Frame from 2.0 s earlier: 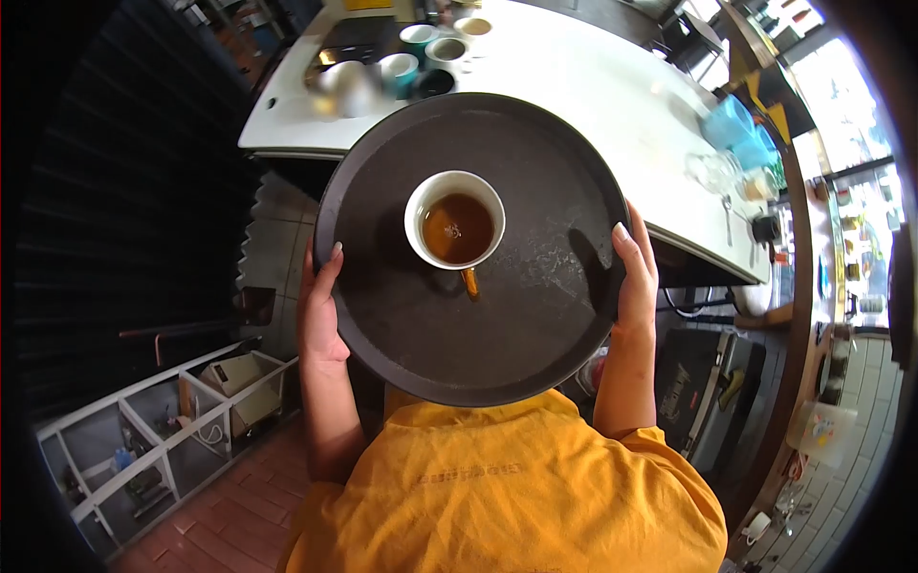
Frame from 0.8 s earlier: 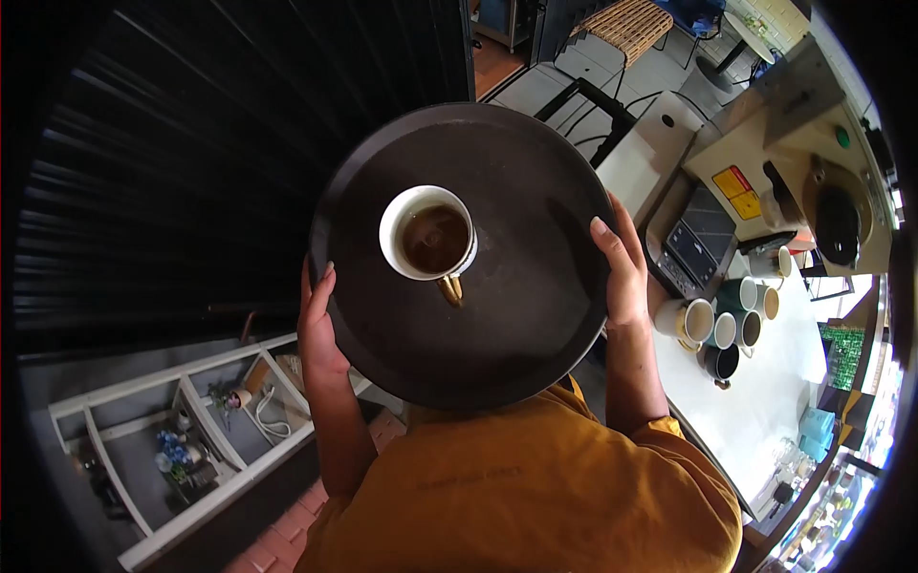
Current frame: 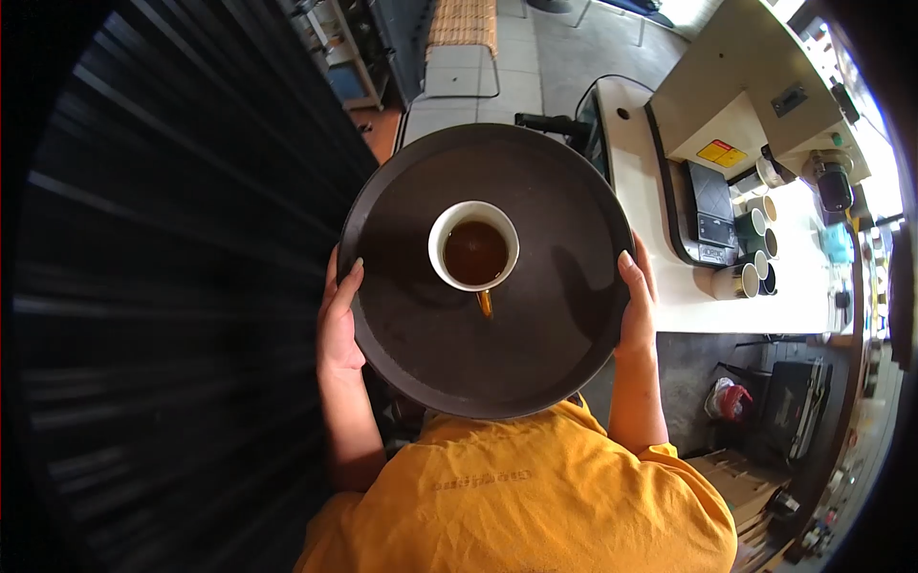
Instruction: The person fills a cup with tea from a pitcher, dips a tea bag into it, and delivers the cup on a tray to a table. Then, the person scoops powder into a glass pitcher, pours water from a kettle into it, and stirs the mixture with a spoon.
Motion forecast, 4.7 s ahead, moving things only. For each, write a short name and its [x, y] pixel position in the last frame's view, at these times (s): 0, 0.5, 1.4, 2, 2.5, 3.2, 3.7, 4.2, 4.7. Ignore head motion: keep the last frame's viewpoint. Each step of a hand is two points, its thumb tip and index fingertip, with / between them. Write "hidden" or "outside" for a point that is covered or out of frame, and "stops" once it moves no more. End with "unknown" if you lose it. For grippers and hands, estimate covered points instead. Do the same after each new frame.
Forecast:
round dark brown serving tray: [485, 271] [554, 121] [564, 7] outside outside outside outside outside outside
white cup with gold handle: [473, 248] [520, 128] [556, 25] outside outside outside outside outside outside
left hand: [357, 262]/[357, 232] [447, 69]/[454, 63] outside outside outside outside outside outside outside
right hand: [626, 253]/[619, 223] [661, 164]/[668, 161] [632, 36]/[645, 51] outside outside outside outside outside outside

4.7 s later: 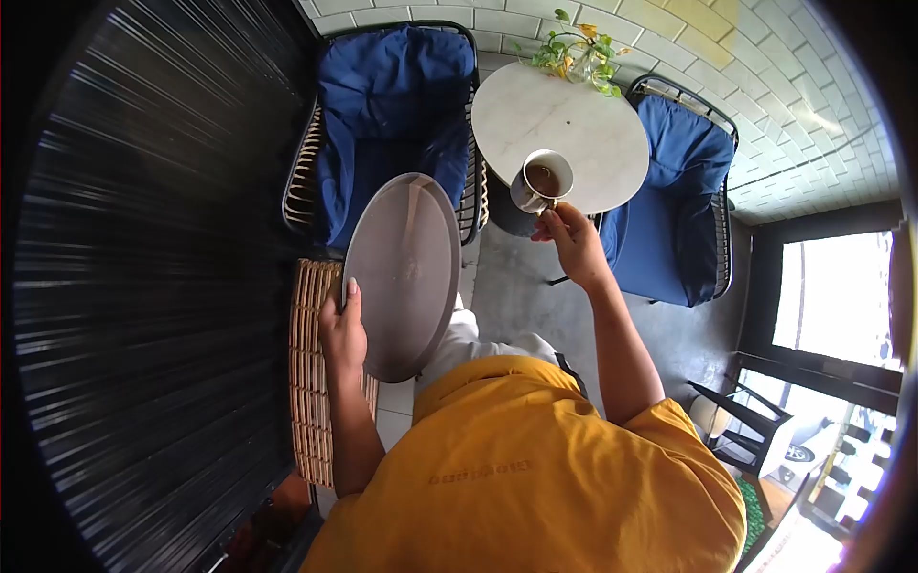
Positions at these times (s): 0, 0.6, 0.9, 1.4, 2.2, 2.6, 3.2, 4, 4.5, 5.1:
round dark brown serving tray: [402, 276] [397, 170] [403, 156] [409, 148] [462, 114] [582, 290] outside outside outside outside
white cup with gold handle: [542, 180] [512, 118] [500, 112] [497, 114] [495, 99] [495, 92] [495, 92] hidden hidden hidden
left hand: [351, 283]/[361, 283] [360, 166]/[362, 173] [356, 152]/[358, 162] [361, 143]/[361, 155] [324, 90]/[358, 81] [477, 165]/[507, 167] outside/[595, 556] outside outside outside
right hand: [549, 215]/[540, 219] [513, 123]/[510, 126] [508, 113]/[504, 118] [505, 114]/[504, 118] [613, 188]/[596, 175] [621, 434]/[620, 388] outside outside outside outside

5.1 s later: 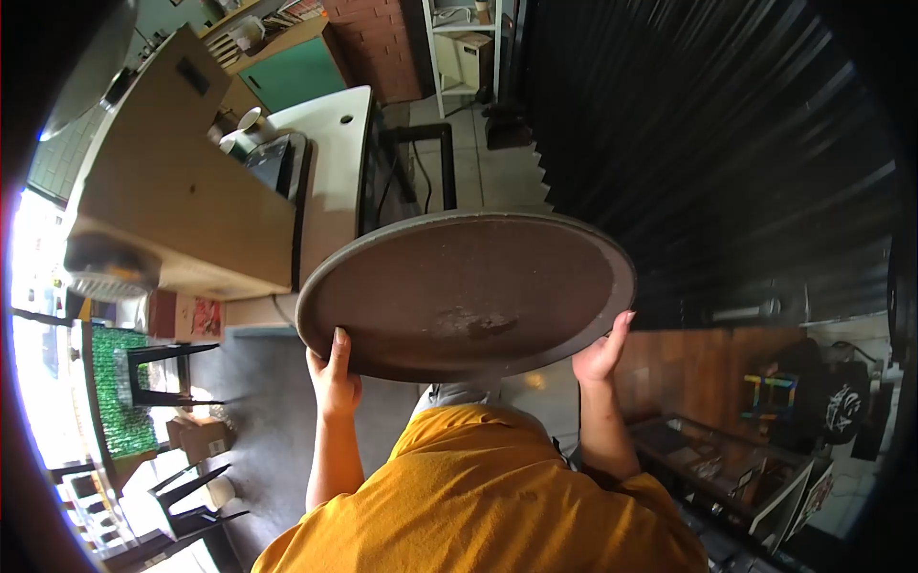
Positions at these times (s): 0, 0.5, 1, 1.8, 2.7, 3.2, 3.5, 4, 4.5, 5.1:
round dark brown serving tray: [466, 297] [505, 118] [474, 34] outside outside [289, 25] [270, 33] [273, 36] [291, 38] [292, 35]
left hand: [337, 332]/[330, 312] [404, 132]/[398, 132] [415, 45]/[397, 57] outside/[415, 5] [342, 3]/[337, 10] [260, 37]/[258, 44] [243, 43]/[241, 50] [244, 37]/[247, 41] [262, 41]/[263, 47] [263, 38]/[268, 42]
right hand: [629, 334]/[605, 298] [641, 115]/[614, 103] [568, 12]/[549, 8] outside outside outside outside/[298, 7] [303, 13]/[304, 16] [311, 21]/[320, 19] [307, 21]/[322, 16]

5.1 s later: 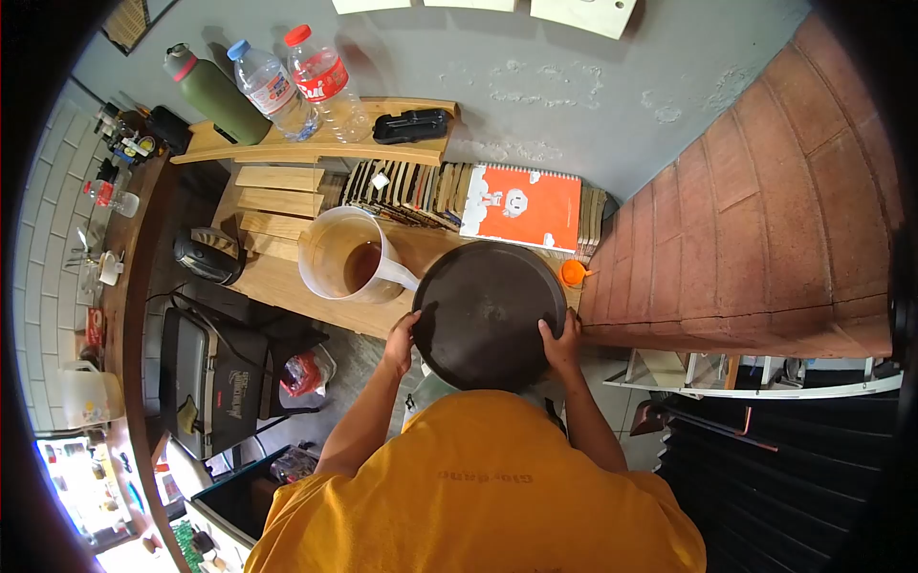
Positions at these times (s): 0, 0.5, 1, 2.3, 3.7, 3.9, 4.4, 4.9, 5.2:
left hand: [417, 313]/[424, 310] [400, 348]/[399, 341] [299, 507]/[313, 506] outside outside outside outside outside outside
right hand: [543, 322]/[571, 308] [512, 331]/[509, 310] [375, 398]/[363, 379] [208, 560]/[206, 562] outside outside outside stops

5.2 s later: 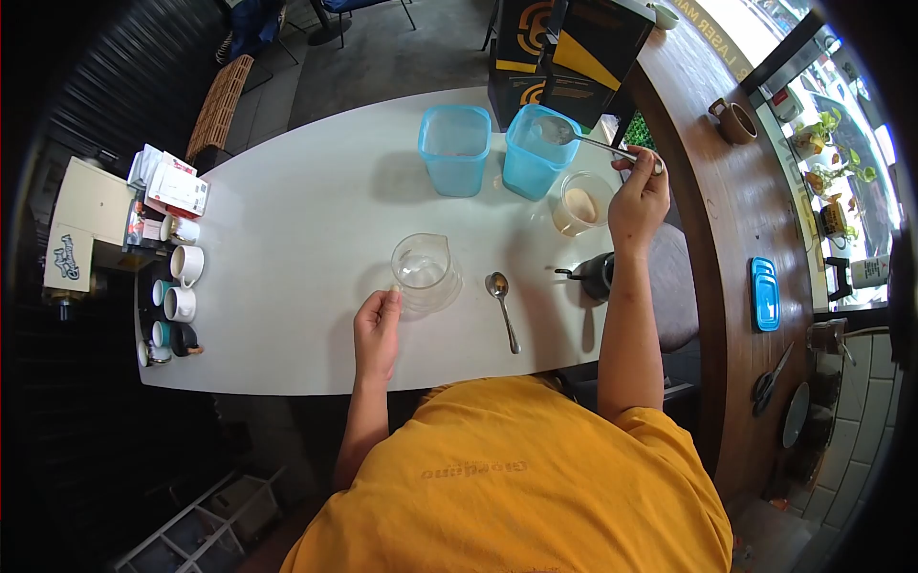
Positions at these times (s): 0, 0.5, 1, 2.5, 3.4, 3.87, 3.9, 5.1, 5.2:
small clear glass pitcher: [425, 272] [435, 272] [466, 252] [456, 279] [481, 276] [461, 287] [460, 287] [433, 304] [430, 303]
long-handled metal spoon: [597, 143] [607, 150] [570, 226] [627, 219] [560, 286] [650, 227] [649, 227] [552, 149] [554, 150]
left hand: [394, 291]/[402, 311] [405, 292]/[413, 309] [444, 271]/[448, 286] [425, 308]/[432, 314] [456, 301]/[463, 307] [435, 321]/[441, 322] [434, 322]/[440, 323] [409, 338]/[417, 339] [409, 337]/[416, 339]
right hand: [649, 154]/[630, 149] [662, 161]/[642, 158] [653, 258]/[634, 244] [674, 220]/[659, 221] [619, 315]/[605, 307] [704, 266]/[695, 248] [700, 261]/[690, 245] [563, 131]/[563, 138] [567, 129]/[567, 137]

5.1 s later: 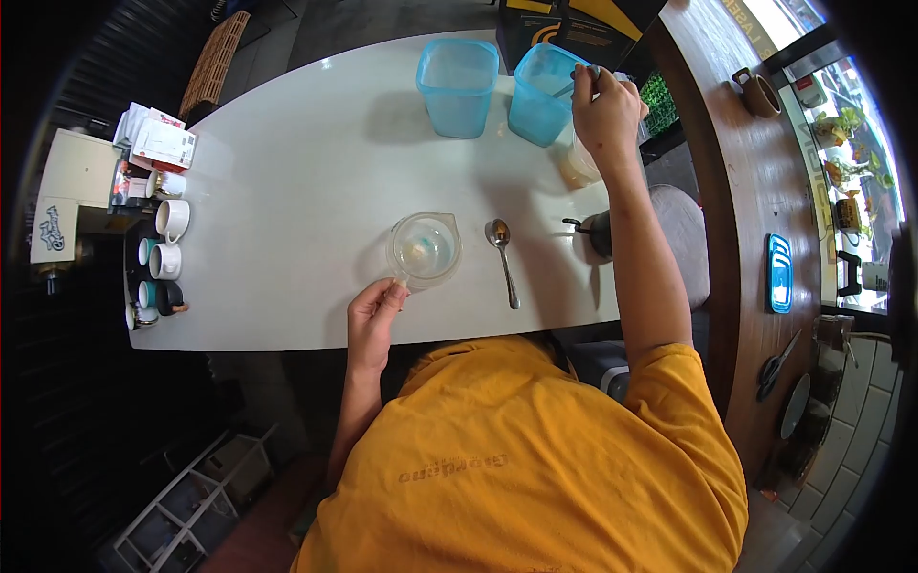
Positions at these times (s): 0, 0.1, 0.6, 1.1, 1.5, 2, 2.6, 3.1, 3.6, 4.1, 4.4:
small clear glass pitcher: [425, 249] [422, 248] [422, 235] [425, 217] [428, 222] [422, 240] [432, 249] [442, 245] [443, 245] [447, 243] [455, 247]
long-handled metal spoon: [565, 89] [567, 89] [608, 82] [586, 116] [516, 191] [576, 93] [585, 100] stops
small black gooseneck kettle: [600, 233] [600, 233] [600, 233] [600, 233] [600, 233] [600, 233] [600, 233] [615, 236] [592, 226] [557, 202] [553, 198]
left hand: [398, 286]/[407, 288] [397, 286]/[406, 288] [393, 270]/[405, 275] [402, 247]/[413, 254] [407, 255]/[418, 260] [395, 281]/[407, 283] [402, 278]/[413, 282] [411, 272]/[422, 275] [415, 275]/[421, 285] [423, 280]/[432, 282] [429, 284]/[438, 283]
right hand: [579, 70]/[578, 79] [583, 69]/[582, 78] [660, 76]/[643, 84] [672, 123]/[646, 122] [595, 224]/[587, 204] [622, 85]/[616, 89] [653, 191]/[676, 189] [625, 265]/[608, 275] [612, 266]/[593, 275] [581, 251]/[565, 264] [576, 250]/[565, 257]

